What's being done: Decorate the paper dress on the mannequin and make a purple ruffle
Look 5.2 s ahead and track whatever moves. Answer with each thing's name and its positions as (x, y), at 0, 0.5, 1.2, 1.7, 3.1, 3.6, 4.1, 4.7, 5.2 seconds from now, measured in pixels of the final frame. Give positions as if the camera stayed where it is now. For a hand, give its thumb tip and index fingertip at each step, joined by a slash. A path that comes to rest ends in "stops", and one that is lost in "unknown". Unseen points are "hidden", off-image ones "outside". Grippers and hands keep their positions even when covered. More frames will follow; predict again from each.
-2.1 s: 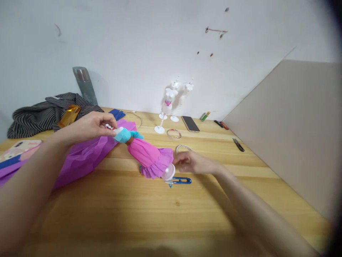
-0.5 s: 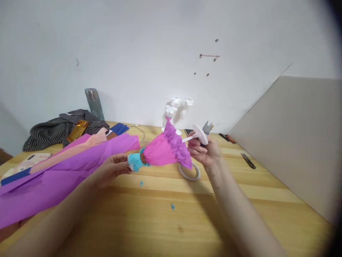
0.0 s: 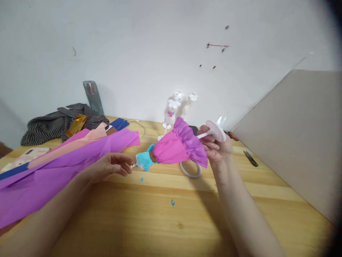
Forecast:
mannequin with pink and turquoise paper dress: (168, 148) (164, 130) (140, 139) (141, 144) (139, 142) (142, 143) (145, 146) (146, 145) (147, 149)
blue thread snips: (220, 124) (215, 150) (142, 207) (168, 205) (155, 175) (151, 178) (152, 177) stops
left hand: (126, 171)/(133, 163) (147, 199)/(158, 197) (139, 171)/(145, 171) (136, 171)/(140, 180) (138, 169)/(140, 174) (139, 171)/(141, 176) (140, 173)/(142, 178) stops
right hand: (205, 126)/(205, 135) (189, 147)/(188, 154) (143, 186)/(131, 181) (168, 203)/(165, 203) (156, 178)/(166, 185) (152, 181)/(161, 188) (152, 178)/(160, 187) (152, 176)/(160, 183) (153, 178)/(162, 184)

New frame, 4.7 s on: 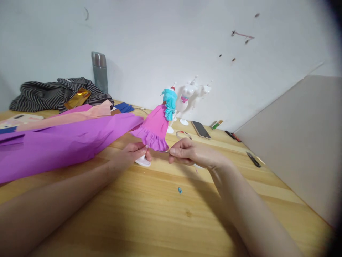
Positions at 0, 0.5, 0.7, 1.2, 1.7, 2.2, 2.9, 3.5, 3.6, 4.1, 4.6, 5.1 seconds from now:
mannequin with pink and turquoise paper dress: (158, 123) (159, 126) (159, 127) (159, 126) (158, 125) (157, 124) (158, 123) (162, 124) (161, 124) (152, 119) stops
blue thread snips: (166, 151) (167, 153) (165, 153) (165, 155) (166, 156) (169, 153) (176, 165) (189, 144) (196, 143) (186, 150) (175, 150) (168, 158)
left hand: (149, 150)/(148, 159) (151, 152)/(149, 161) (149, 152)/(149, 161) (150, 152)/(149, 162) (149, 150)/(148, 160) (149, 151)/(148, 160) (149, 152)/(150, 155) (155, 156)/(157, 157) (155, 156)/(155, 158) (152, 151)/(152, 156) (153, 150)/(153, 158) unknown
right hand: (166, 152)/(171, 164) (166, 155)/(173, 165) (165, 155)/(172, 166) (165, 156)/(173, 167) (168, 159)/(175, 167) (170, 155)/(176, 167) (172, 175)/(174, 172) (183, 148)/(181, 145) (190, 147)/(186, 144) (184, 152)/(182, 148) (175, 152)/(174, 146) (167, 154)/(166, 151)

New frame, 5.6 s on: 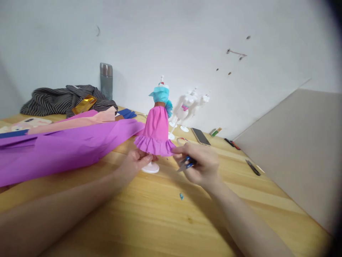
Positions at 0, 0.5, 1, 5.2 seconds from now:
blue thread snips: (186, 163) (170, 157) (181, 146) (213, 138)
left hand: (158, 156)/(157, 159) (154, 157)/(154, 152) (155, 160)/(157, 164) unknown
right hand: (180, 153)/(175, 155) (169, 161)/(169, 161) (180, 151)/(179, 153) (203, 139)/(207, 138)

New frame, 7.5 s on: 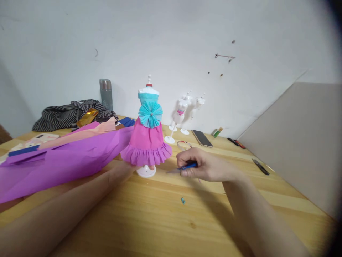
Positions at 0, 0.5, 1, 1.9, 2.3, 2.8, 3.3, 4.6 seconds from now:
mannequin with pink and turquoise paper dress: hidden (143, 131) (145, 131) (148, 129) (148, 129) (149, 130) (149, 131) (150, 133)
blue thread snips: (184, 168) (169, 165) (163, 178) (188, 159) (181, 156) (172, 155) (168, 155) (166, 154)
right hand: (178, 174)/(190, 174) (163, 160)/(160, 155) (157, 168)/(161, 173) (185, 163)/(189, 168) (180, 161)/(177, 154) (173, 156)/(170, 149) (170, 154)/(167, 150) (170, 151)/(169, 152)

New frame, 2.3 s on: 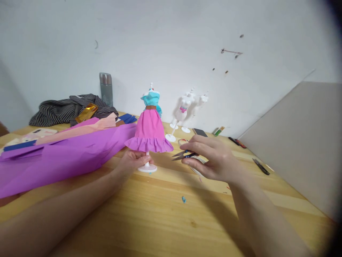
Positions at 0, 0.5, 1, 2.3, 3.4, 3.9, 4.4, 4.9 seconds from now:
mannequin with pink and turquoise paper dress: (150, 126) (151, 127) (151, 128) stops
blue thread snips: (184, 155) (175, 154) (171, 153) (169, 152) (170, 156) (169, 154) (173, 164) (181, 154)
right hand: (184, 160)/(181, 152) (175, 155)/(173, 147) (173, 153)/(170, 148) (172, 149)/(172, 150) (172, 154)/(169, 151) (173, 150)/(172, 150) (173, 163)/(175, 162) (182, 154)/(181, 148)

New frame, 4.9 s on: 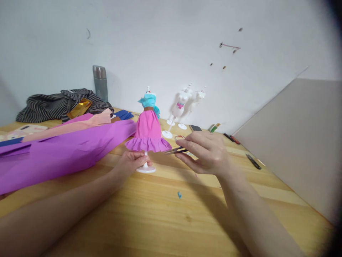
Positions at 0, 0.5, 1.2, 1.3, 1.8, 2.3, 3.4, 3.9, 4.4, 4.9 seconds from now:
blue thread snips: (177, 151) (176, 147) (172, 150) (172, 150) (173, 150) (173, 151) (170, 151) (170, 150) (172, 158) (173, 150)
right hand: (178, 150)/(177, 145) (177, 149)/(176, 142) (172, 150)/(174, 145) (172, 151)/(174, 146) (173, 152)/(175, 148) (173, 152)/(177, 151) (171, 152)/(173, 149) (172, 150)/(174, 149) (171, 158)/(176, 157) (172, 151)/(175, 146)

